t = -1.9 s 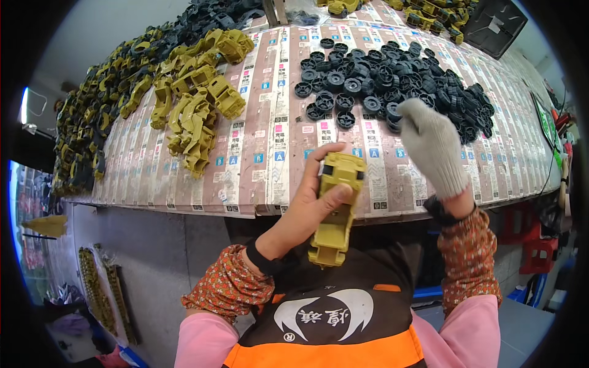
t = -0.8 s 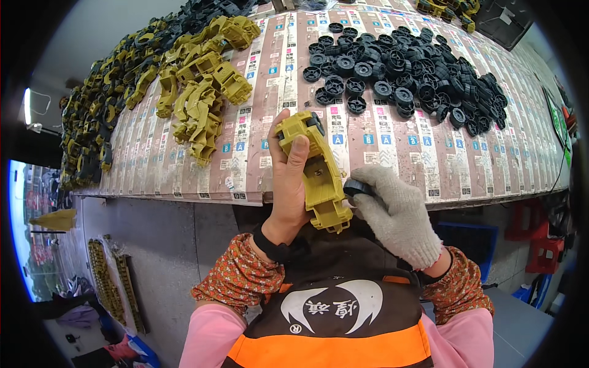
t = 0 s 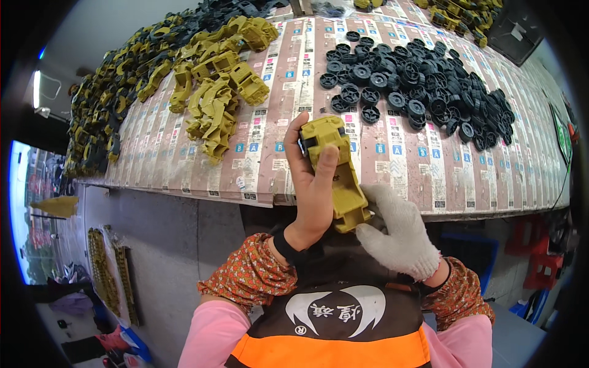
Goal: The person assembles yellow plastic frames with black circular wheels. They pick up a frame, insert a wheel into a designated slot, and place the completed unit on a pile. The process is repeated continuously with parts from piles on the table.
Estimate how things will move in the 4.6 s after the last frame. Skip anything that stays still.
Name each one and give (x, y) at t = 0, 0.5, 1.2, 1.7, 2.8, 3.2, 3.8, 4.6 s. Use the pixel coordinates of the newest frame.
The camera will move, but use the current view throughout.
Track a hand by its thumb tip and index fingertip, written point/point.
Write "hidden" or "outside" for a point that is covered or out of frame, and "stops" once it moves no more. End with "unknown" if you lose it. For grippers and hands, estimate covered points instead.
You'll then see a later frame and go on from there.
yellow plastic toy car frame: (337, 173) (345, 146) outside outside outside hidden hidden hidden
yellow plastic toy car frame: (248, 83) (248, 83) (248, 83) (259, 89) (316, 135) (315, 175) (336, 196) (341, 201)
black plastic wheel: hidden hidden hidden hidden (378, 144) (367, 149) (363, 156) (367, 161)
left hand: (331, 146)/(304, 116) (289, 122)/(308, 113) (221, 128)/(227, 117) (257, 78)/(243, 70) (315, 125)/(317, 118) (316, 152)/(329, 152) (351, 184)/(339, 164) (354, 187)/(342, 167)
right hand: (362, 224)/(363, 188) (370, 179)/(374, 146) outside/(384, 1) (367, 46)/(366, 43) (374, 151)/(370, 139) (366, 156)/(359, 141) (363, 167)/(360, 146) (367, 172)/(363, 150)

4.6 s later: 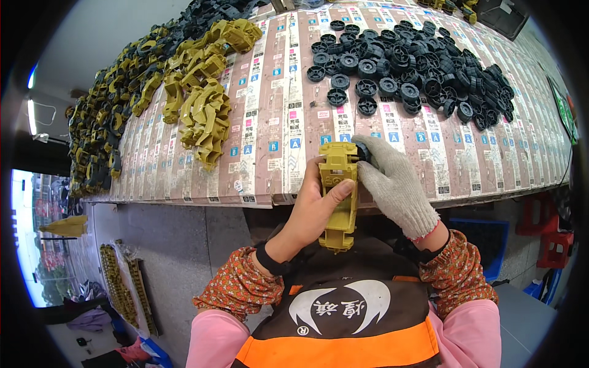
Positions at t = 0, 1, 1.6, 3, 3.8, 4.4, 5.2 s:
yellow plastic toy car frame: (339, 196) (345, 204) (356, 188) (310, 162) (334, 166) (408, 194) (325, 176)
black plastic wheel: (362, 152) (365, 172) (375, 150) (304, 116) (330, 117) hidden hidden
black plastic wheel: hidden hidden (398, 95) (353, 175) hidden hidden hidden
left hand: (351, 180)/(337, 161) (361, 196)/(337, 162) (374, 177)/(354, 142) (307, 141)/(310, 134) (312, 151)/(308, 133) (342, 145)/(363, 137) (321, 152)/(326, 139)
right hand: (363, 163)/(358, 141) (375, 182)/(364, 160) (408, 101)/(410, 98) (364, 175)/(351, 170) (358, 223)/(361, 202) (443, 202)/(435, 176) (455, 127)/(453, 123)

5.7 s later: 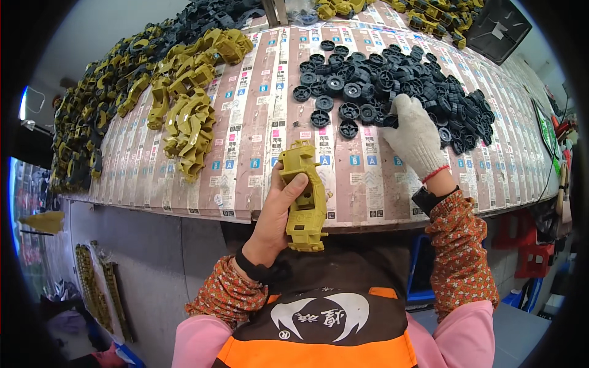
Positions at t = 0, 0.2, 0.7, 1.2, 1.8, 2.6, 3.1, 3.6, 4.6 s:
yellow plastic toy car frame: (304, 197) (308, 195) (320, 207) (287, 190) (285, 194) (274, 207) (302, 198) (300, 180) (319, 167)
black plastic wheel: (390, 121) (386, 134) (374, 167) (378, 167) (347, 168) (312, 169) (320, 157) (308, 139) hidden
black plastic wheel: hidden hidden hidden hidden hidden hidden (395, 159) (347, 202) hidden
left hand: (303, 177)/(300, 159) (308, 174)/(302, 157) (345, 189)/(338, 171) (339, 196)/(318, 158) (315, 210)/(299, 186) (294, 179)/(303, 181) (308, 172)/(309, 159) (299, 155)/(299, 146) (313, 151)/(293, 131)
right hand: (392, 125)/(399, 109) (385, 140)/(388, 125) (377, 176)/(378, 163) (373, 193)/(386, 165) (351, 205)/(364, 190) (398, 143)/(398, 135) (398, 165)/(398, 159) (351, 212)/(346, 195) (347, 219)/(350, 187)

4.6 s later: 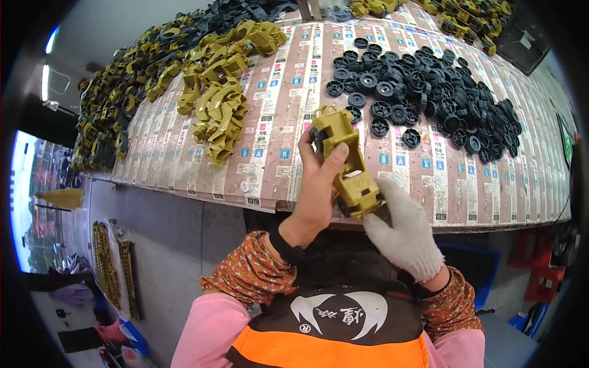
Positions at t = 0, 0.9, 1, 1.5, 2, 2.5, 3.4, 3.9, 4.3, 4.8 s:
yellow plastic toy car frame: (346, 164) (385, 44) (388, 26) (373, 3) (373, 3) (373, 3) (373, 3) hidden hidden hidden
yellow plastic toy car frame: hidden hidden hidden (228, 133) (273, 138) (295, 169) (296, 177) (328, 203) (331, 201) (342, 212)
black plastic wheel: hidden hidden hidden hidden (393, 119) (380, 130) (360, 156) (353, 165) (356, 169) (350, 164)
left hand: (342, 146)/(323, 126) (231, 135)/(231, 121) (211, 135)/(209, 122) (230, 117)/(216, 105) (272, 151)/(279, 129) (286, 189)/(296, 174) (276, 156)/(304, 151) (339, 189)/(332, 170) (347, 193)/(332, 164) (357, 217)/(335, 171)
right hand: (370, 218)/(376, 185) (387, 30)/(389, 45) (379, 11)/(382, 21) (353, 52)/(354, 43) (397, 119)/(398, 116) (383, 129)/(383, 117) (364, 164)/(356, 144) (355, 175)/(354, 155) (359, 182)/(359, 157) (364, 213)/(369, 191)

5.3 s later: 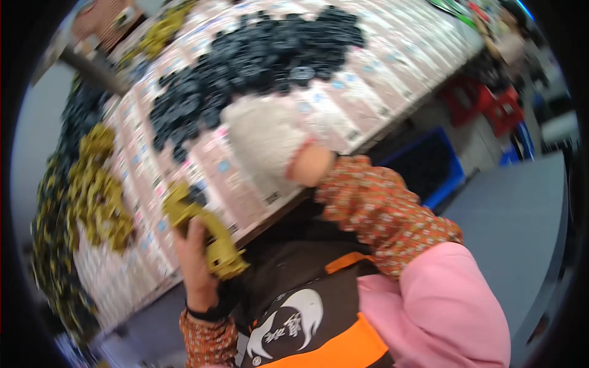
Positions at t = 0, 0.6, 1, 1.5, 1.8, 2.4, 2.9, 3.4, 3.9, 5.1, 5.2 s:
yellow plastic toy car frame: (206, 230) (202, 227) (182, 232) (179, 232) (185, 233) (213, 247) (169, 226) (178, 241) (191, 241) (201, 239) (202, 240)
black plastic wheel: (196, 196) (194, 190) (179, 190) (177, 191) hidden hidden hidden hidden hidden hidden hidden
black plastic wheel: (236, 157) (241, 187) (242, 211) (243, 223) hidden hidden hidden hidden hidden hidden hidden
black plastic wheel: hidden hidden hidden hidden hidden hidden (195, 129) (196, 140) (194, 189) hidden hidden
left hand: (194, 218)/(192, 207) (189, 214)/(197, 203) (178, 212)/(184, 198) (187, 212)/(173, 205) (208, 225)/(161, 215) (222, 223)/(200, 180) (152, 208)/(161, 191) (161, 215)/(183, 200) (188, 212)/(181, 188) (226, 218)/(183, 193) (228, 218)/(184, 193)
right hand: (241, 131)/(241, 124) (243, 194)/(236, 181) (246, 217)/(235, 206) (254, 233)/(234, 214) (263, 245)/(240, 221) (236, 199)/(223, 176) (218, 162)/(219, 153) (205, 143)/(190, 131) (204, 184)/(197, 181) (224, 192)/(209, 181) (226, 194)/(211, 183)

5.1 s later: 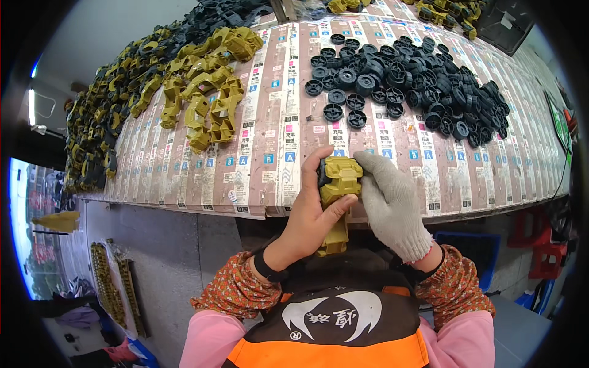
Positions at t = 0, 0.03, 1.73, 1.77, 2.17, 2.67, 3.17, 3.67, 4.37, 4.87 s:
yellow plastic toy car frame: (338, 204) (338, 205) (305, 180) (304, 180) (304, 180) (296, 134) outside outside stops
yellow plastic toy car frame: (197, 123) (197, 123) (197, 123) (197, 123) (197, 123) (197, 123) (197, 123) (210, 128) (223, 141) (271, 183)
black plastic wheel: hidden hidden (296, 135) (296, 135) (296, 138) (268, 89) hidden hidden hidden hidden
black plastic wheel: (356, 119) (356, 119) (341, 195) (341, 195) hidden hidden hidden hidden hidden hidden
left hand: (353, 198)/(327, 148) (354, 200)/(328, 150) (301, 155)/(272, 129) (301, 155)/(272, 130) (308, 162)/(261, 129) (278, 117)/(236, 100) (190, 117)/(185, 105) (213, 103)/(204, 91) (203, 112)/(229, 108) (256, 151)/(274, 145)
right hand: (368, 177)/(360, 158) (368, 180)/(360, 160) (343, 202)/(341, 187) (344, 202)/(341, 186) (349, 220)/(338, 197) (307, 179)/(318, 135) outside (339, 71)/(339, 65) (372, 111)/(366, 107) (344, 116)/(338, 102)

